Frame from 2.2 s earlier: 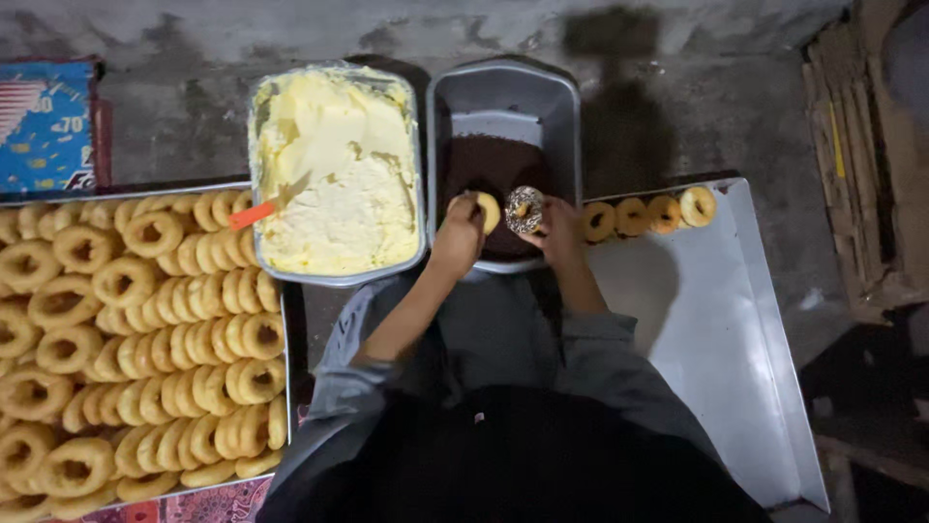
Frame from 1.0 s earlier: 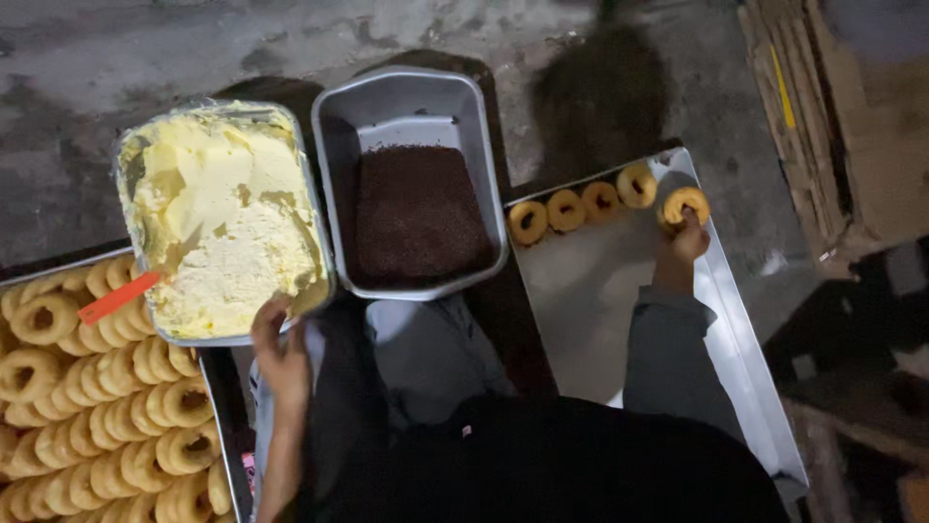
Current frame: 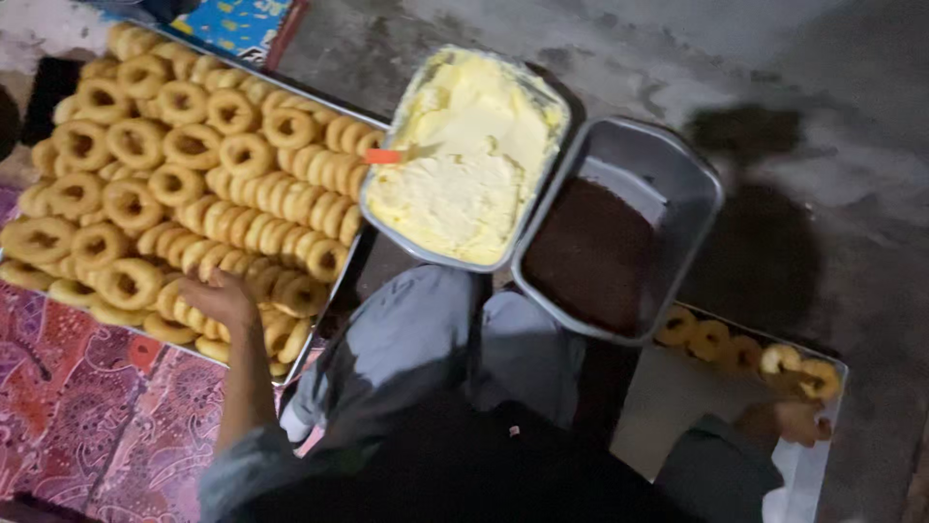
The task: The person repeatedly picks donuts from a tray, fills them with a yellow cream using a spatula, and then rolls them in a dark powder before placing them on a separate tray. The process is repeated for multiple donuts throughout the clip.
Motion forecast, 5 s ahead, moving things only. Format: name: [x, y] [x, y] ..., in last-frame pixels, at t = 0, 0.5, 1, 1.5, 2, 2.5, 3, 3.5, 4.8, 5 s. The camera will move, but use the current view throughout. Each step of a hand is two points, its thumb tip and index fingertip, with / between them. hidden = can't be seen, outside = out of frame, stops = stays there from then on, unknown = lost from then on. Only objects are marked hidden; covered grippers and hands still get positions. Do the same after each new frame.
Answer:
golden ring donut: [128, 283] [108, 229] [355, 311] [399, 308] [393, 244] [398, 228] [400, 235] [434, 232] [629, 279] hidden
golden ring donut: hidden hidden [389, 274] [478, 301] [470, 178] [438, 198] [417, 208] [486, 213] [640, 279] [696, 353]
left hand: [215, 268]/[185, 262] [130, 226]/[81, 239] [366, 305]/[351, 269] [412, 294]/[423, 276] [372, 226]/[405, 216] [378, 215]/[411, 204] [388, 211]/[412, 206] [415, 223]/[438, 211] [600, 255]/[596, 244] [525, 254]/[532, 239]
right hand: [844, 398]/[837, 407] [778, 435]/[771, 441] [463, 319]/[486, 279] [504, 296]/[499, 282] [453, 201]/[449, 182] [440, 220]/[435, 198] [432, 232]/[425, 212] [474, 242]/[473, 219] [648, 282]/[654, 271] [697, 357]/[708, 352]

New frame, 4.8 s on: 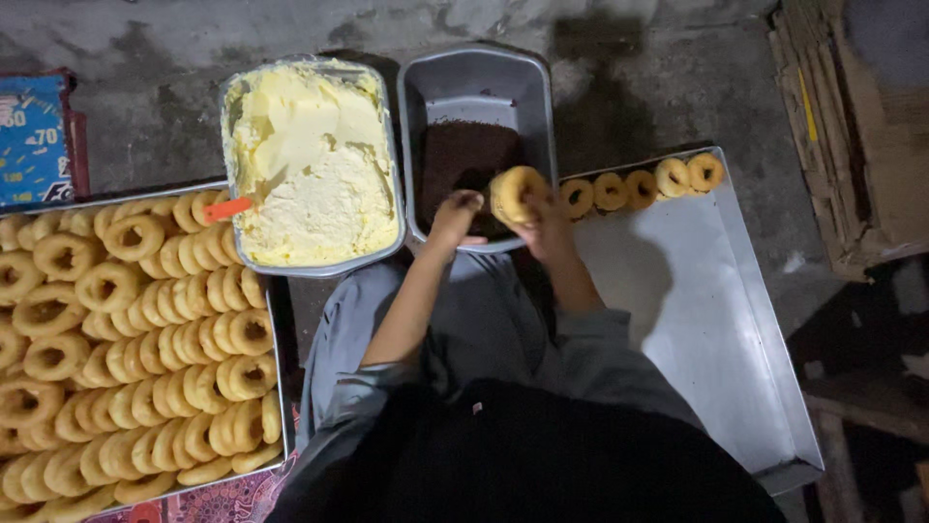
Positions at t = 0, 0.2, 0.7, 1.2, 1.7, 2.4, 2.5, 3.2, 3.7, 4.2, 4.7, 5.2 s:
large metal tray of plain donuts: [128, 346] [128, 346] [128, 346] [88, 346] [100, 333] [98, 322] stops
golden ring donut: [521, 195] [603, 223] [585, 237] [580, 245] stops
golden ring donut: hidden hidden hidden hidden [285, 384] [289, 376] [288, 378] [320, 326] [293, 304] [285, 299] [299, 291] [301, 279]
golden ring donut: hidden hidden hidden hidden hidden hidden hidden [302, 318] [305, 223] [305, 217] [274, 271] [296, 270]
left hand: [476, 197]/[470, 190] [411, 237]/[407, 221] [180, 479]/[187, 477] [170, 473]/[151, 466] [236, 415]/[216, 423] [279, 425]/[273, 374] [279, 416]/[275, 376] [272, 322]/[290, 317] [239, 319]/[260, 291] [236, 306]/[260, 290] [257, 298]/[276, 273] [256, 300]/[276, 269]
right hand: [530, 193]/[530, 180] [609, 226]/[616, 216] [589, 229]/[605, 231] [616, 260]/[638, 264] [590, 267]/[606, 260] [483, 280]/[492, 264] [443, 296]/[441, 284] [315, 338]/[295, 316] [312, 242]/[292, 233] [309, 246]/[287, 237] [290, 286]/[272, 272] [311, 291]/[290, 278]

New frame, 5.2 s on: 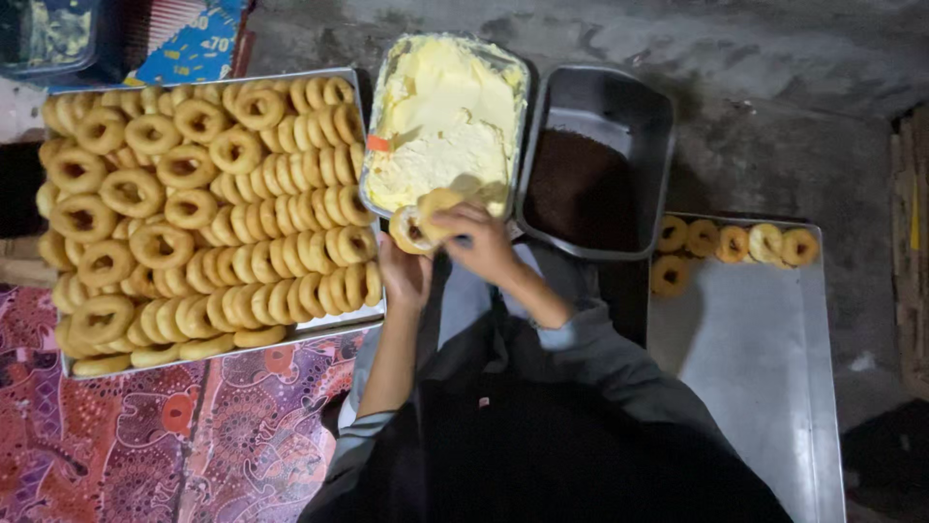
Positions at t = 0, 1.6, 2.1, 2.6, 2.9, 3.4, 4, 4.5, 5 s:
golden ring donut: [414, 230] [628, 213] hidden hidden hidden hidden hidden hidden hidden
golden ring donut: [440, 214] [650, 210] [707, 292] [696, 281] stops
golden ring donut: hidden hidden hidden hidden [266, 337] [318, 302] [418, 276] [403, 273] [384, 248]
golden ring donut: hidden hidden hidden hidden hidden hidden [477, 254] [413, 249] [437, 167]
left hand: [386, 233]/[407, 211] [592, 201]/[584, 187] [353, 306]/[345, 297] [247, 334]/[184, 362] [259, 326]/[191, 341] [317, 302]/[306, 304] [386, 264]/[421, 251] [400, 269]/[397, 253] [351, 243]/[377, 230]
right hand: [447, 236]/[437, 218] [655, 222]/[657, 210] [711, 285]/[711, 285] [671, 268]/[676, 273] [630, 259]/[638, 264] [485, 292]/[482, 280] [463, 257]/[459, 236] [423, 251]/[424, 222] [438, 197]/[423, 184]

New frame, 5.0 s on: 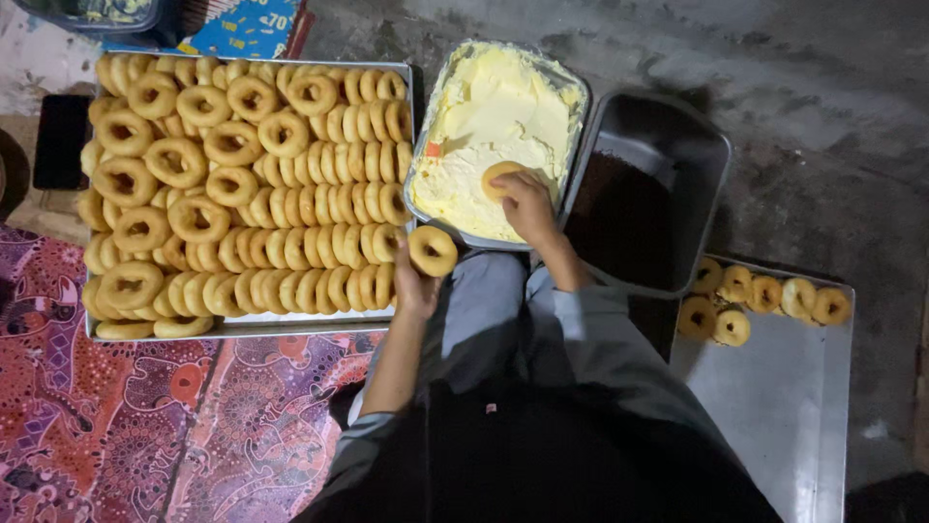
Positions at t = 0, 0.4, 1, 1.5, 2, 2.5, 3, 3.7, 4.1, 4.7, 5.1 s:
golden ring donut: [431, 250] [445, 237] [445, 251] [570, 239] [616, 237] hidden hidden hidden hidden hidden hidden
golden ring donut: [504, 182] [507, 182] [453, 233] [629, 251] [649, 228] [747, 285] [767, 331] stops
golden ring donut: hidden hidden hidden hidden hidden hidden hidden [130, 337] [111, 347] [387, 318] [447, 299]
golden ring donut: hidden hidden hidden hidden hidden hidden hidden hidden hidden [382, 335] [479, 288]
left hand: [399, 241]/[425, 231] [413, 240]/[438, 225] [426, 229]/[448, 220] [560, 235]/[569, 226] [610, 228]/[623, 226] [639, 235]/[634, 201] [387, 323]/[373, 310] [226, 309]/[160, 322] [203, 327]/[124, 322] [385, 311]/[368, 291] [426, 268]/[444, 267]
right hand: [496, 209]/[484, 195] [491, 217]/[482, 199] [479, 241]/[467, 226] [629, 247]/[631, 235] [661, 245]/[673, 228] [769, 299]/[760, 288] [779, 321]/[781, 329] [736, 297]/[747, 297] [731, 312]/[741, 307] [502, 337]/[491, 322] [483, 302]/[481, 282]

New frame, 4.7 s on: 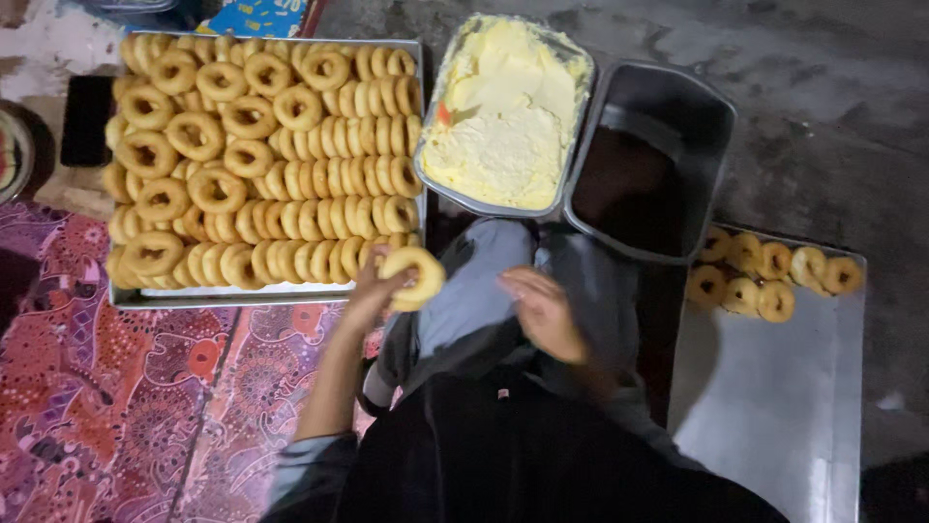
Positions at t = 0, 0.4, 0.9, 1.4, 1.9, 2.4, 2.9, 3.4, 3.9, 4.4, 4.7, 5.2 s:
golden ring donut: [412, 276] [471, 256] [463, 234] [452, 220] [467, 211] [461, 220] [502, 219] [617, 195] [631, 202] hidden hidden hidden
golden ring donut: [406, 296] [501, 242] [477, 250] [501, 163] [521, 161] [467, 206] [551, 196] [653, 216] [656, 192] [728, 246] [831, 334] [810, 314]
left hand: [410, 271]/[392, 254] [449, 230]/[466, 229] [455, 240]/[450, 220] [422, 208]/[444, 210] [443, 213]/[462, 199] [437, 206]/[465, 198] [473, 211]/[498, 203] [602, 199]/[604, 193] [613, 205]/[626, 202] [650, 208]/[650, 190] [516, 221]/[516, 211] [388, 269]/[375, 266]
right hand: [524, 295]/[513, 280] [506, 255]/[505, 234] [475, 251]/[481, 237] [506, 180]/[499, 163] [500, 191]/[496, 177] [482, 211]/[479, 192] [538, 224]/[538, 203] [657, 214]/[660, 203] [674, 205]/[680, 187] [764, 254]/[745, 243] [856, 327]/[848, 321] [832, 302]/[840, 308]

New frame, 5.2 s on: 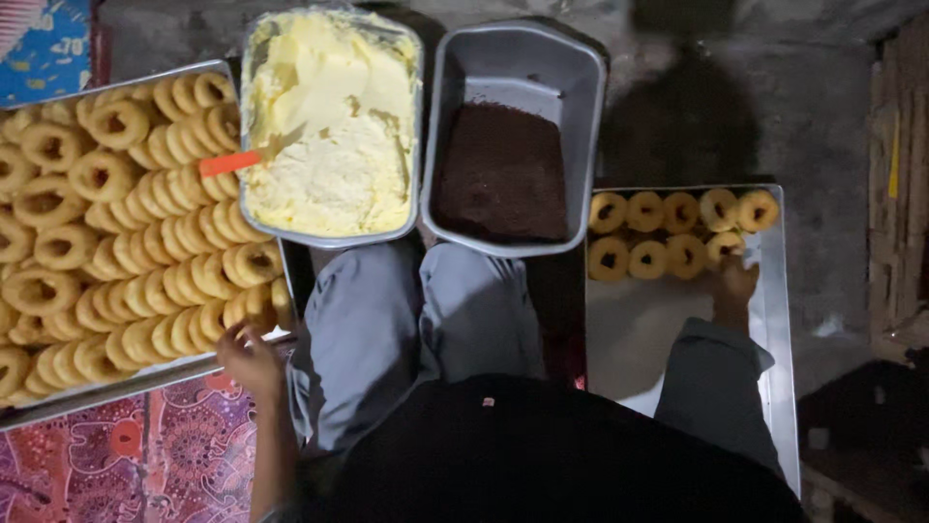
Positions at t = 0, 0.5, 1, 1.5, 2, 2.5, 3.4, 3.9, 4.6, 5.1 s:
golden ring donut: hidden [246, 312] [295, 324] [298, 283] [302, 259] [296, 264] [503, 139] [504, 162] [752, 282] hidden
golden ring donut: hidden [275, 311] [318, 295] [307, 188] [304, 201] [280, 255] [544, 185] [518, 150] [765, 275] [764, 249]
left hand: [252, 326]/[239, 325] [271, 313]/[245, 317] [257, 313]/[275, 303] [262, 279]/[293, 264] [265, 264]/[292, 241] [268, 264]/[291, 241] [496, 142]/[495, 140] [488, 160]/[505, 155] [352, 256]/[332, 233] [283, 287]/[257, 280]
right hand: [737, 238]/[749, 241] [485, 260]/[487, 246] [328, 321]/[321, 287] [316, 216]/[303, 201] [305, 234]/[294, 216] [313, 264]/[293, 246] [551, 199]/[554, 185] [544, 167]/[554, 151] [775, 275]/[773, 269] [790, 254]/[782, 260]

